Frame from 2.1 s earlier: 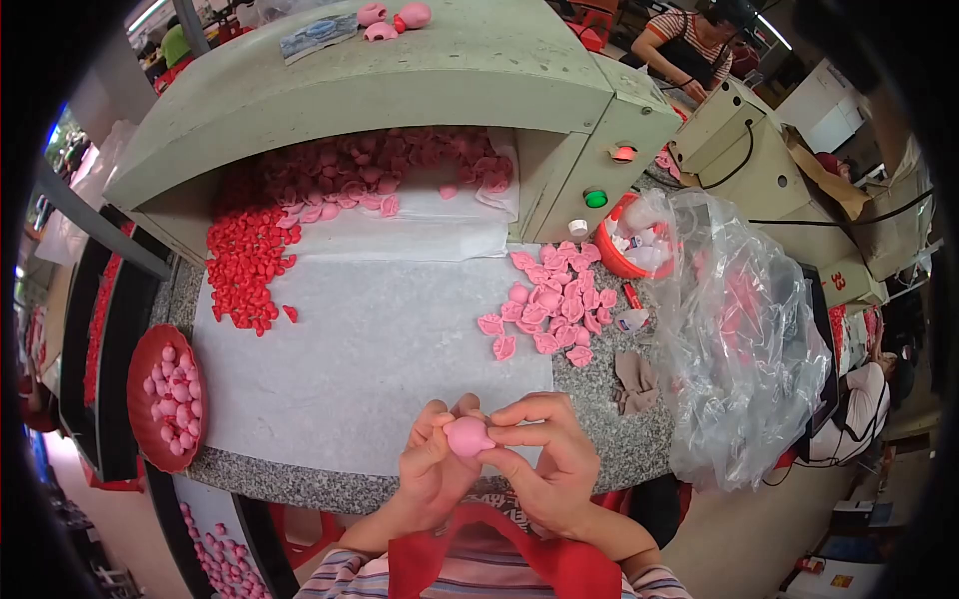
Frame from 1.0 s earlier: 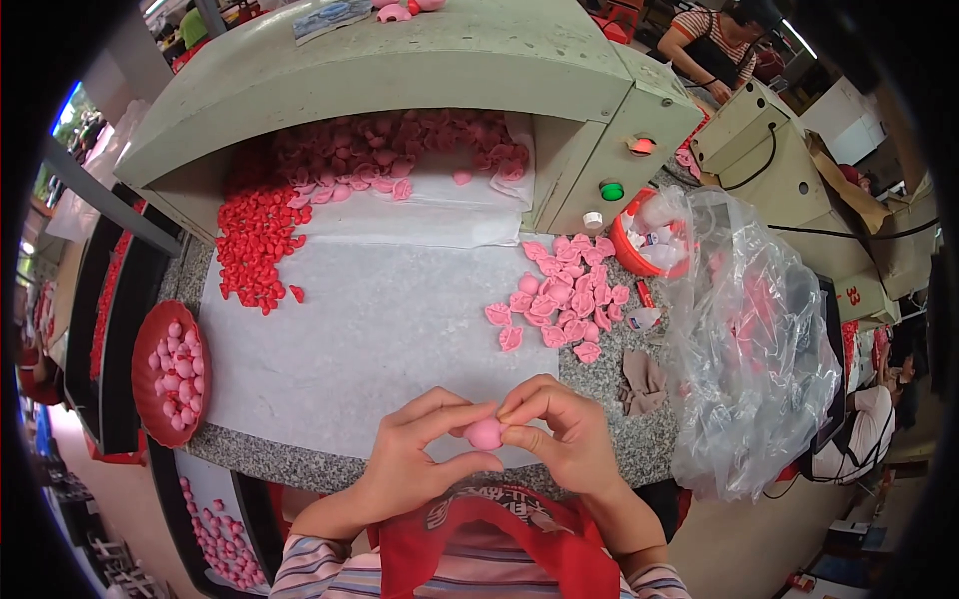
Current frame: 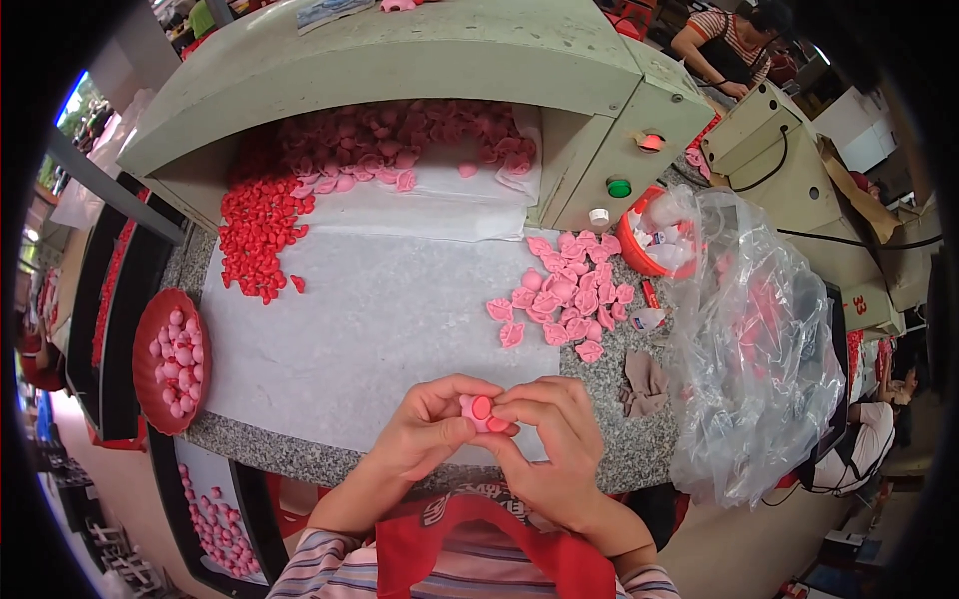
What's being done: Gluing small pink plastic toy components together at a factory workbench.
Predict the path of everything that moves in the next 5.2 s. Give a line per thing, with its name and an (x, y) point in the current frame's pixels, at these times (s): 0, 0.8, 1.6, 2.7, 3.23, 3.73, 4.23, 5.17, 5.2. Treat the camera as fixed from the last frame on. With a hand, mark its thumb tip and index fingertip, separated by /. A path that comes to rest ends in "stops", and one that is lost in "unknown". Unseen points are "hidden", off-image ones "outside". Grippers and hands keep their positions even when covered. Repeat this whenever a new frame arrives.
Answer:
pink toy figure with round head and red feet: (481, 412) (478, 412) (473, 405) (479, 408) (486, 410) (468, 403) (399, 399) hidden hidden
left hand: (468, 426)/(495, 388) (474, 424)/(491, 385) (452, 413)/(476, 396) (478, 426)/(488, 399) (478, 436)/(485, 385) (451, 407)/(458, 387) (382, 409)/(383, 391) (409, 185)/(399, 178) (411, 187)/(401, 181)
right hand: (487, 428)/(503, 413) (486, 429)/(502, 408) (481, 428)/(510, 410) (482, 430)/(502, 410) (487, 427)/(499, 395) (464, 417)/(477, 392) (400, 417)/(400, 382) (457, 384)/(457, 362) (458, 379)/(460, 357)

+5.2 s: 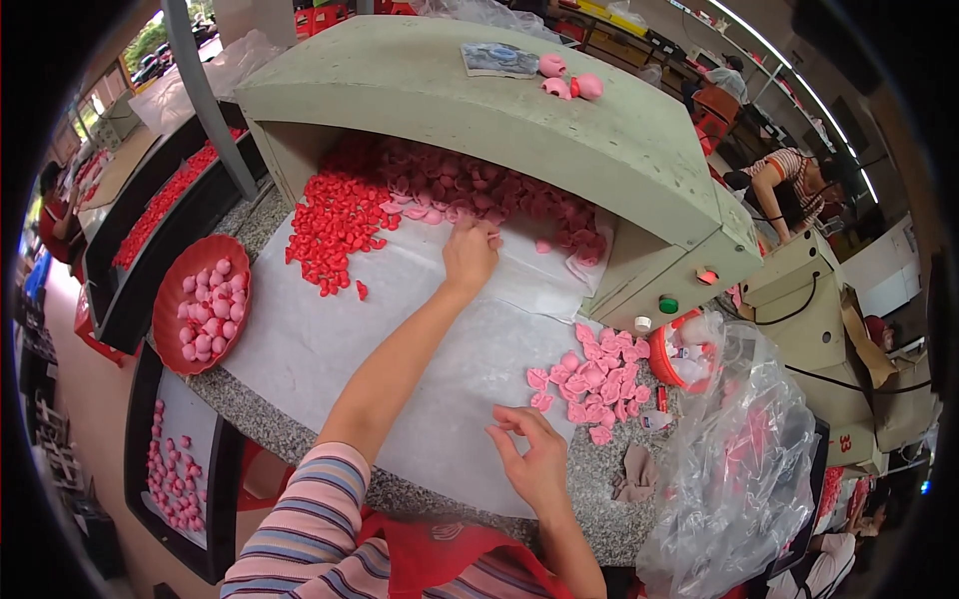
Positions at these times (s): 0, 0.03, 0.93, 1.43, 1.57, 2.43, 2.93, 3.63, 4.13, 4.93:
pink plastic half shell: (493, 240) (497, 242) (461, 292) (430, 338) (461, 361) (512, 421) (509, 425) (501, 420) (514, 426) (506, 427)
small red plastic feet piece: hidden hidden hidden (497, 367) (526, 378) (527, 430) (523, 431) (513, 424) (526, 429) (520, 433)
left hand: (496, 239)/(488, 230) (497, 242)/(490, 233) (382, 240)/(377, 233) (419, 333)/(442, 313) (445, 363)/(469, 336) (500, 414)/(508, 401) (507, 431)/(507, 420) (501, 429)/(505, 415) (499, 415)/(510, 408) (497, 421)/(507, 410)
right hand: (491, 430)/(498, 411) (494, 426)/(501, 408) (387, 329)/(380, 319) (492, 380)/(492, 349) (516, 398)/(521, 361) (507, 439)/(529, 421) (501, 436)/(525, 424) (489, 434)/(509, 419) (499, 446)/(525, 425) (501, 453)/(517, 430)

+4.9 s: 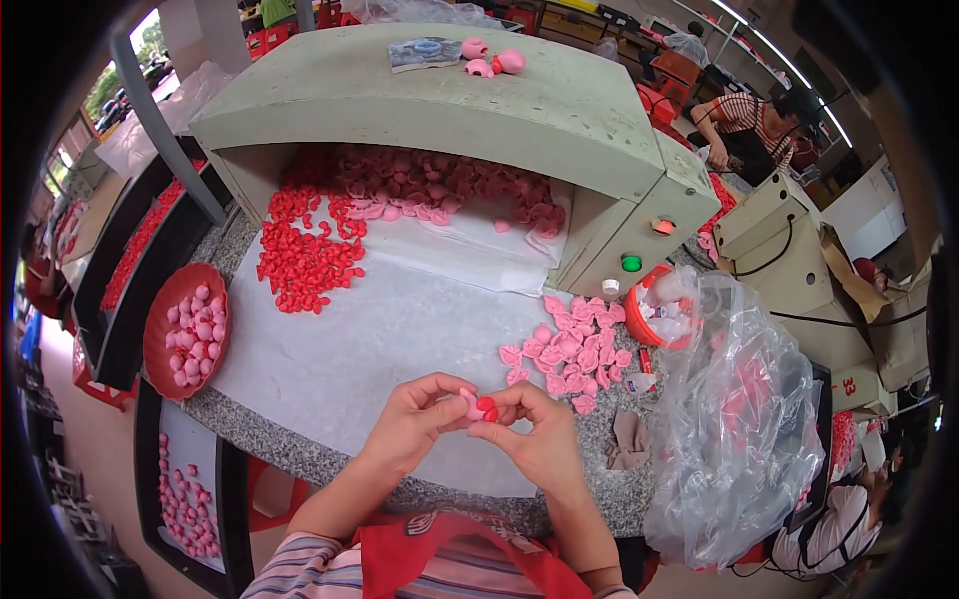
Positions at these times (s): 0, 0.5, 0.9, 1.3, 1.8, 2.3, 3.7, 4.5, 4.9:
pink plastic half shell: (470, 404) (485, 409) (478, 419) (473, 399) (474, 408) (473, 432) (455, 429) (468, 435) (472, 437)
small red plastic feet piece: (487, 409) (502, 417) (499, 424) (487, 396) (494, 410) (486, 449) (474, 434) (487, 440) (488, 444)
left hand: (462, 400)/(471, 388) (483, 418)/(485, 402) (474, 421)/(475, 406) (456, 381)/(474, 378) (468, 409)/(472, 394) (467, 444)/(468, 428) (453, 437)/(457, 411) (469, 444)/(466, 423) (470, 447)/(469, 429)
right hand: (471, 432)/(485, 406) (484, 422)/(503, 405) (482, 434)/(490, 412) (481, 422)/(490, 395) (473, 430)/(487, 405) (486, 451)/(495, 427) (476, 450)/(480, 424) (462, 454)/(489, 431) (461, 450)/(484, 437)

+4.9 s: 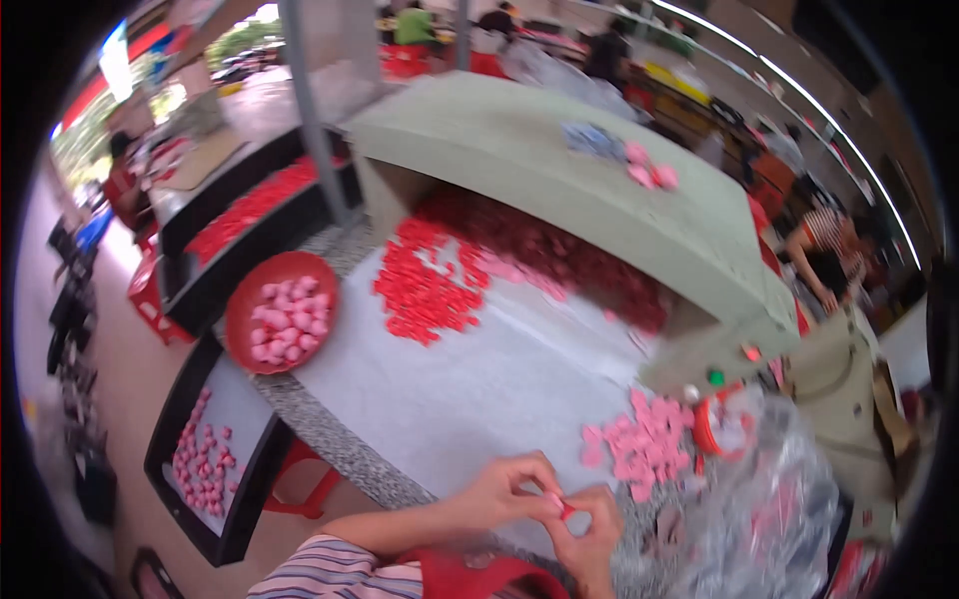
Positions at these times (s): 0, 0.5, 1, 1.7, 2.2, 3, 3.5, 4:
pink plastic half shell: (554, 502) hidden hidden hidden (542, 467) (548, 477) (552, 481) (552, 484)
small red plastic feet piece: (566, 511) hidden hidden hidden (551, 465) (576, 477) (591, 490) (583, 491)
left hand: (550, 509)/(554, 494) (582, 490)/(583, 478) (575, 485)/(577, 473) (576, 481)/(581, 469) (533, 452)/(549, 454) (537, 474)/(552, 451) (536, 481)/(557, 449) (533, 485)/(556, 455)
right hand: (539, 510)/(565, 504) (568, 494)/(588, 464) (569, 485)/(583, 459) (568, 486)/(587, 468) (539, 484)/(554, 460) (571, 495)/(573, 465) (583, 505)/(592, 470) (580, 505)/(577, 476)

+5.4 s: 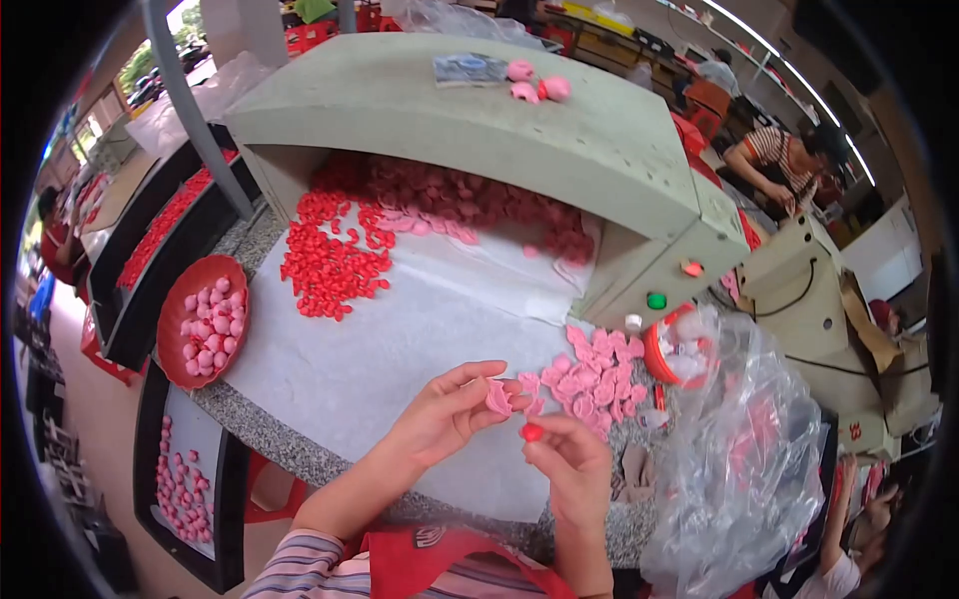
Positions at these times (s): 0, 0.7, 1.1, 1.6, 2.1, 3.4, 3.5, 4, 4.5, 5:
pink plastic half shell: (498, 398) (496, 432) (499, 445) (496, 446) (468, 446) (485, 464) (484, 460) (519, 452) (532, 461) (523, 452)
small red plastic feet piece: (532, 431) (524, 444) (532, 436) (511, 449) (485, 453) (502, 471) (500, 468) (535, 461) (545, 471) (539, 459)
left hand: (479, 381)/(504, 372) (477, 429)/(500, 403) (490, 444)/(507, 435) (486, 448)/(499, 426) (464, 453)/(462, 437) (487, 472)/(489, 457) (485, 468)/(488, 453) (525, 444)/(522, 422) outside outside
right hand: (527, 446)/(533, 416) (521, 461)/(528, 433) (526, 454)/(531, 429) (509, 467)/(513, 443) (482, 477)/(495, 458) (496, 470)/(506, 458) (492, 471)/(504, 459) (510, 467)/(539, 458) (518, 475)/(542, 466) (522, 470)/(545, 455)

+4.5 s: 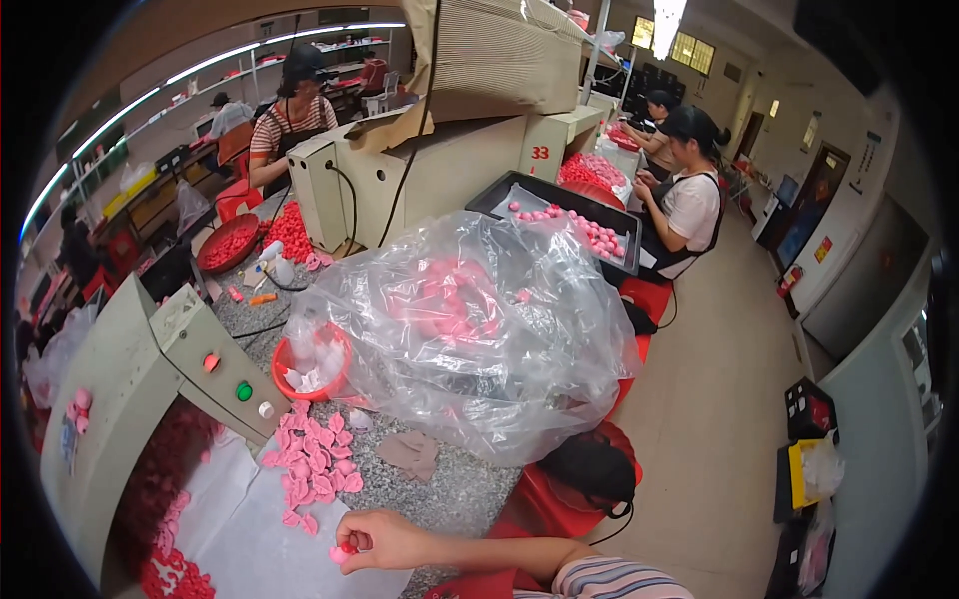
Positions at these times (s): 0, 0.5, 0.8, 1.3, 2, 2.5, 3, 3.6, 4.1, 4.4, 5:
pink plastic half shell: (339, 554) (324, 559) (305, 555) (294, 585) outside outside hidden hidden hidden hidden hidden
small red plastic feet piece: (349, 548) (332, 551) (312, 548) (298, 577) outside outside hidden hidden hidden hidden hidden
pink plastic half shell: hidden hidden hidden hidden hidden hidden (249, 557) (270, 591) (286, 592) stops
small red plastic feet piece: hidden hidden hidden hidden (212, 578) (262, 548) (267, 543) (274, 584) (287, 582) stops
left hand: outside outside (307, 560)/(291, 540) (298, 584)/(287, 579) outside (184, 473)/(175, 468) (236, 567)/(233, 541) (282, 594)/(257, 581) (288, 597)/(272, 583) (289, 596)/(282, 588) (287, 594)/(280, 584)
right hand: (343, 571)/(346, 547) (336, 568)/(334, 543) (318, 569)/(312, 543) (301, 591)/(293, 574) (231, 576)/(218, 576) (263, 550)/(259, 546) (275, 551)/(260, 539) (285, 590)/(266, 577) (299, 598)/(284, 580) stops

